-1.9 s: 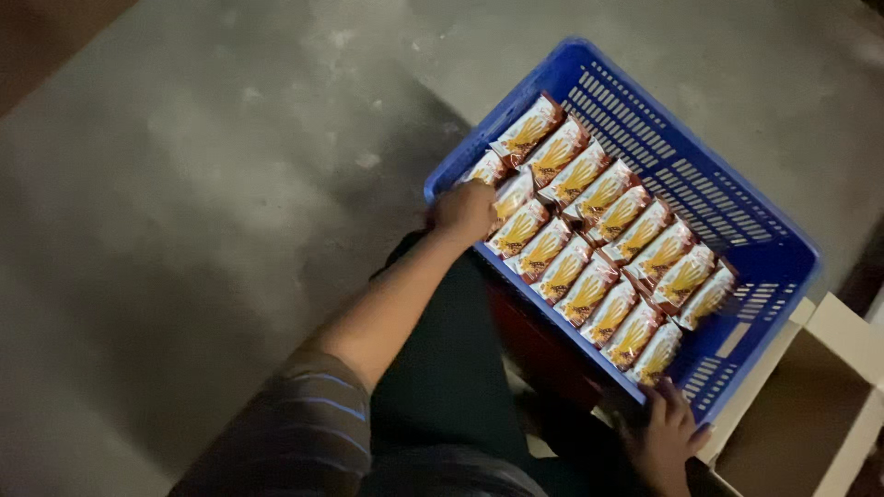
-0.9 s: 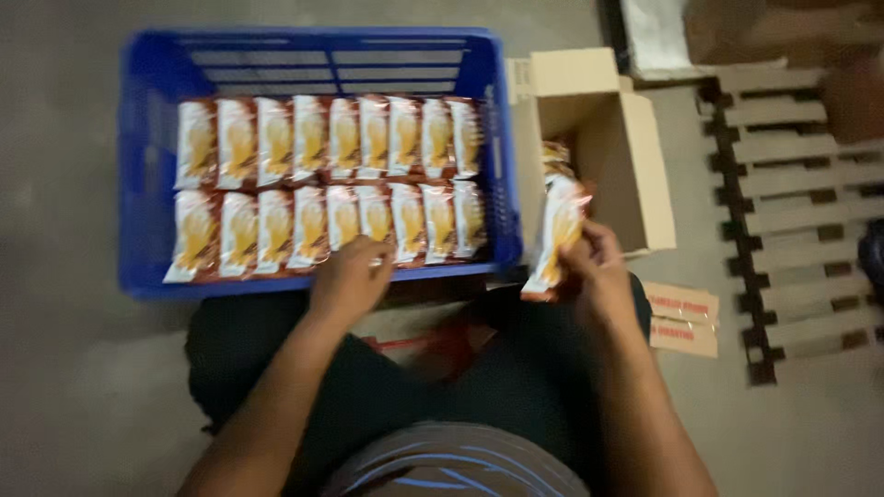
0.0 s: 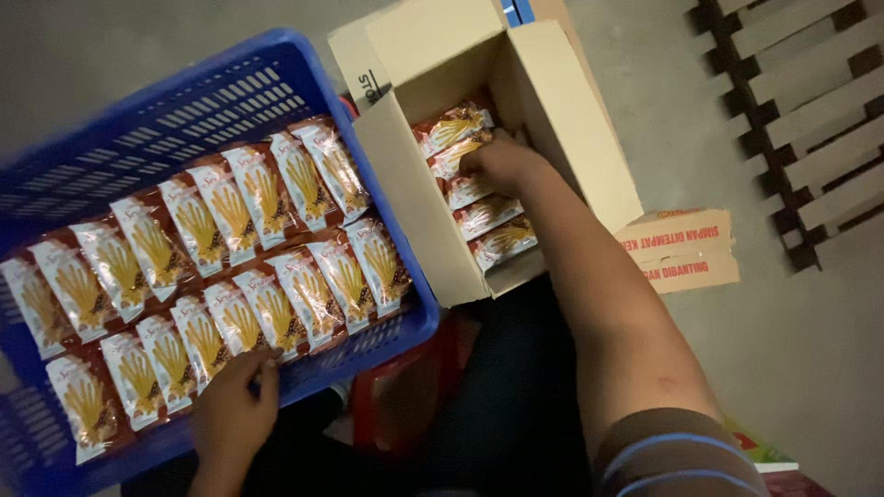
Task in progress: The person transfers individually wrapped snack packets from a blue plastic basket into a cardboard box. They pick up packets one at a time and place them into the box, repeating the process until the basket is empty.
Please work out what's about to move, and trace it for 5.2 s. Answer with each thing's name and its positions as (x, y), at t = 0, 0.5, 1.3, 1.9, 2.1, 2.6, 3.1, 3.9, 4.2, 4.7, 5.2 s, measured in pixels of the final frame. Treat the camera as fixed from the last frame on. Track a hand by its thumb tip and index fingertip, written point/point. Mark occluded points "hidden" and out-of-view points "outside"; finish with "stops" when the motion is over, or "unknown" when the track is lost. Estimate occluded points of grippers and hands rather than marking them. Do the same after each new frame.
white and brown snack packet: (463, 157) (466, 159) (448, 171) stops
white and brown snack packet: (86, 405) (86, 405) (86, 405) (86, 405) (86, 405) (86, 405) (86, 405) (86, 405) (86, 405) (339, 195) (356, 394)
left hand: (267, 364)/(278, 354) (269, 369)/(277, 359) (269, 360)/(276, 356) (261, 394)/(263, 390) (238, 432)/(239, 425) (270, 405)/(259, 398) (289, 400)/(263, 390) (268, 376)/(259, 366) (326, 242)/(319, 228) (344, 228)/(358, 226) (334, 417)/(327, 397)
right hand: (484, 175)/(463, 176) (439, 203)/(432, 176) (463, 183)/(462, 161) (439, 262)/(442, 232) (490, 280)/(493, 222) (487, 262)/(471, 217) (469, 257)/(483, 234) (550, 245)/(553, 229) unknown

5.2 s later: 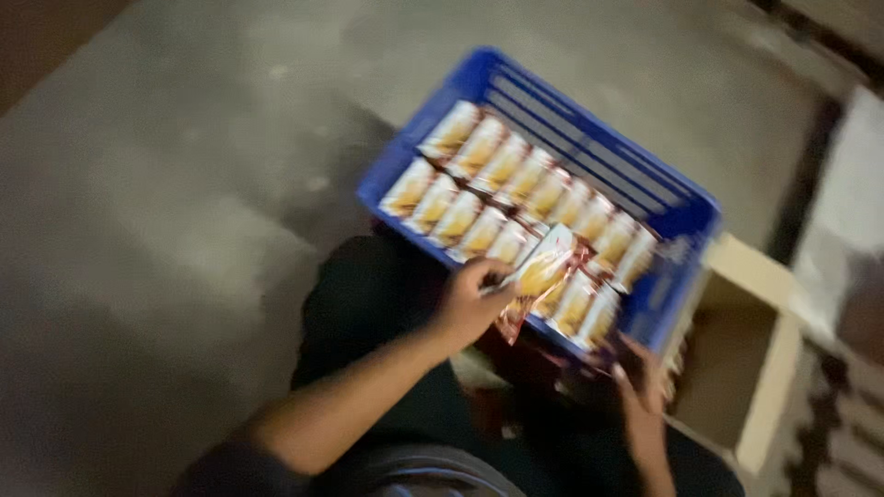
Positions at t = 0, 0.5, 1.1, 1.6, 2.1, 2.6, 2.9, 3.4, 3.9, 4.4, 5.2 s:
white and brown snack packet: (540, 276) (573, 285) (620, 182) (607, 188) (611, 185) (601, 191) (618, 188) stops
white and brown snack packet: (452, 131) (452, 131) (452, 131) (452, 131) (452, 131) (452, 131) (452, 131) (452, 131) (452, 131) (236, 61) (572, 237)
left hand: (512, 284)/(512, 270) (494, 275)/(499, 259) (442, 234)/(441, 233) (426, 237)/(428, 238) (426, 240)/(429, 241) (423, 242)/(423, 238) (440, 234)/(435, 234) (432, 218)/(432, 218) (317, 147)/(339, 164) (316, 138)/(321, 138) (520, 268)/(518, 271)
right hand: (618, 371)/(618, 344) (579, 282)/(587, 264) (625, 207)/(606, 193) (591, 216)/(583, 204) (578, 213)/(583, 189) (582, 214)/(588, 187) (590, 212)/(599, 195) (570, 262)/(594, 226) unknown

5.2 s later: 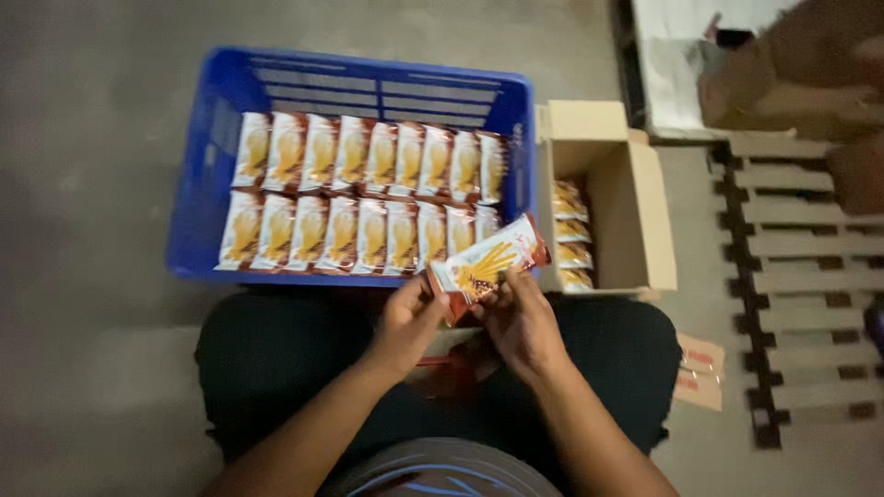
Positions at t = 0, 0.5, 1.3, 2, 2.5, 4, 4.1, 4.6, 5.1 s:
white and brown snack packet: (486, 265) (620, 237) (551, 187) (556, 186) (561, 188) (573, 182) stops
white and brown snack packet: (251, 149) (251, 149) (251, 149) (251, 149) (251, 149) (251, 149) (251, 149) (494, 237) (488, 225)
left hand: (449, 298)/(449, 300) (435, 269)/(434, 265) (422, 274)/(419, 278) (420, 276)/(418, 278) (420, 278)/(419, 279) (511, 253)/(508, 266) (536, 256)/(534, 264) (504, 251)/(507, 252) (482, 226)/(475, 223)
right hand: (506, 271)/(507, 284) (620, 241)/(637, 225) (559, 197)/(551, 184) (531, 196)/(538, 177) (539, 208)/(538, 179) (612, 315)/(627, 310) (642, 379)/(656, 381) (644, 449)/(659, 454) (613, 301)/(640, 289)

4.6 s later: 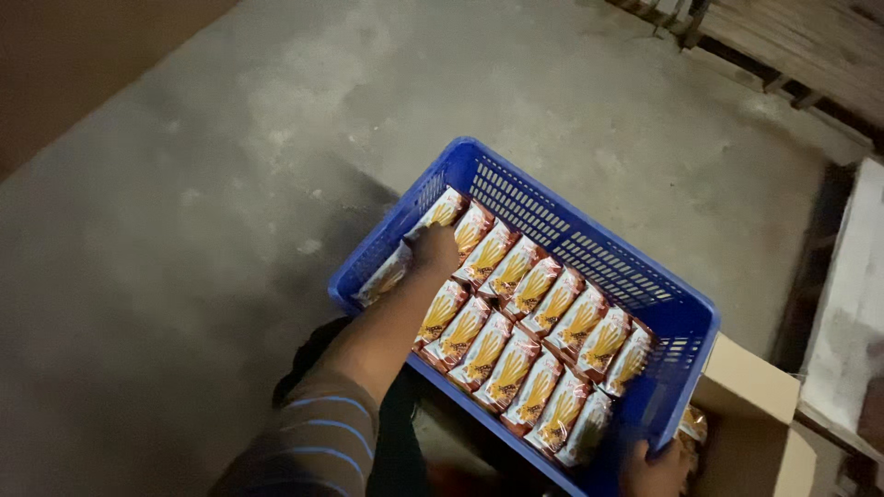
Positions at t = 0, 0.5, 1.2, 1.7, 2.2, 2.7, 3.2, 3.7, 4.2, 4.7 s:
white and brown snack packet: (439, 214) (380, 269) (480, 382) (529, 282) (518, 255) (522, 250) (519, 253) (518, 251) (517, 264) (517, 264)
left hand: (444, 249)/(449, 246) (367, 290)/(362, 281) (380, 399)/(381, 384) (325, 342)/(323, 353) (330, 335)/(324, 350) (330, 333)/(327, 349) (330, 337)/(324, 352) (329, 335)/(326, 349) (326, 333)/(318, 354) (308, 346)/(308, 352)
right hand: (644, 444)/(663, 442) (577, 325)/(611, 301) (492, 342)/(519, 306) (530, 248)/(524, 236) (513, 279)/(507, 255) (490, 283)/(505, 257) (501, 276)/(505, 260) (495, 281)/(505, 251) (517, 241)/(526, 227) (435, 265)/(457, 229)

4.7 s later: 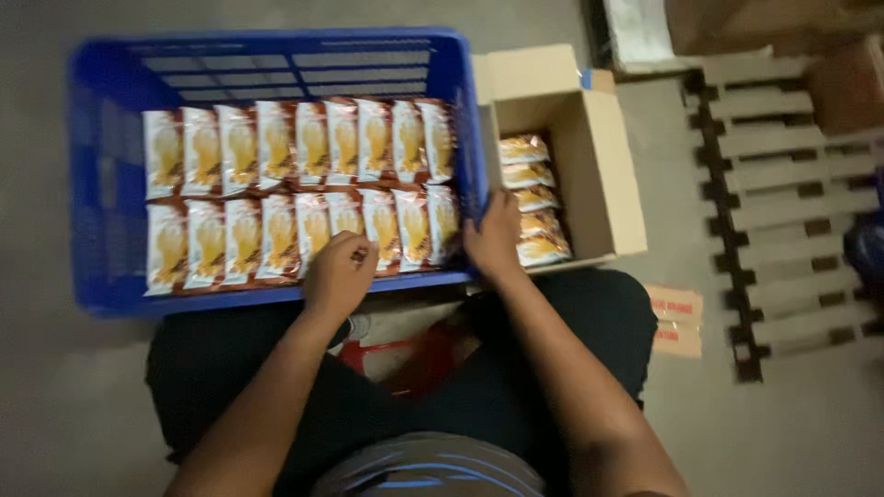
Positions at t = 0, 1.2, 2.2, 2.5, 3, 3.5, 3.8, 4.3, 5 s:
white and brown snack packet: (202, 149) (198, 148) (430, 272) (556, 217) (531, 204) (522, 212) (527, 208) (531, 207) (535, 205)
left hand: (373, 250)/(371, 256) (237, 173)/(231, 192) (403, 323)/(406, 313) (364, 272)/(368, 263) (356, 254)/(349, 269) (353, 249)/(345, 270) stops
right hand: (469, 221)/(490, 194) (491, 219)/(512, 198) (445, 277)/(447, 243) (573, 232)/(578, 203) (545, 219)/(529, 212) (514, 235)/(515, 222) (511, 236)/(517, 207) (507, 245)/(507, 210) (510, 237)/(511, 208)

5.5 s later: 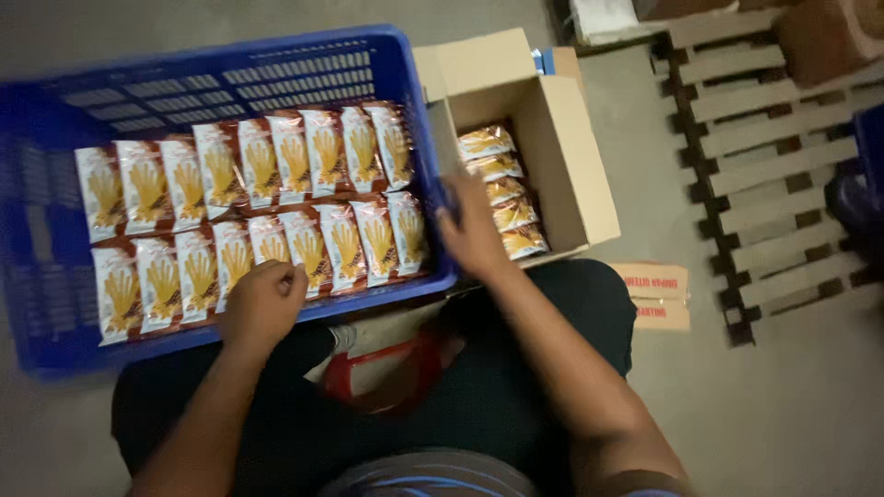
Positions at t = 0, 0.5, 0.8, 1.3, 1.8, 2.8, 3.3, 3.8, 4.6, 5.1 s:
white and brown snack packet: (184, 179) (184, 179) (184, 179) (182, 171) (277, 206) (517, 186) (487, 166) stops
left hand: (301, 268)/(297, 286) (294, 272)/(296, 279) (253, 210)/(265, 218) (225, 192)/(221, 205) (269, 244)/(264, 245) (355, 286)/(347, 281) (356, 283)/(350, 288) (348, 292)/(349, 291) (349, 291)/(346, 290) outside
right hand: (439, 209)/(440, 175) (430, 222)/(430, 170) (437, 218)/(441, 167) (443, 213)/(442, 166) (438, 218)/(433, 188) (540, 197)/(541, 167) (494, 191)/(484, 183) (464, 199)/(498, 159) (460, 207)/(487, 174) (503, 192)/(503, 171)

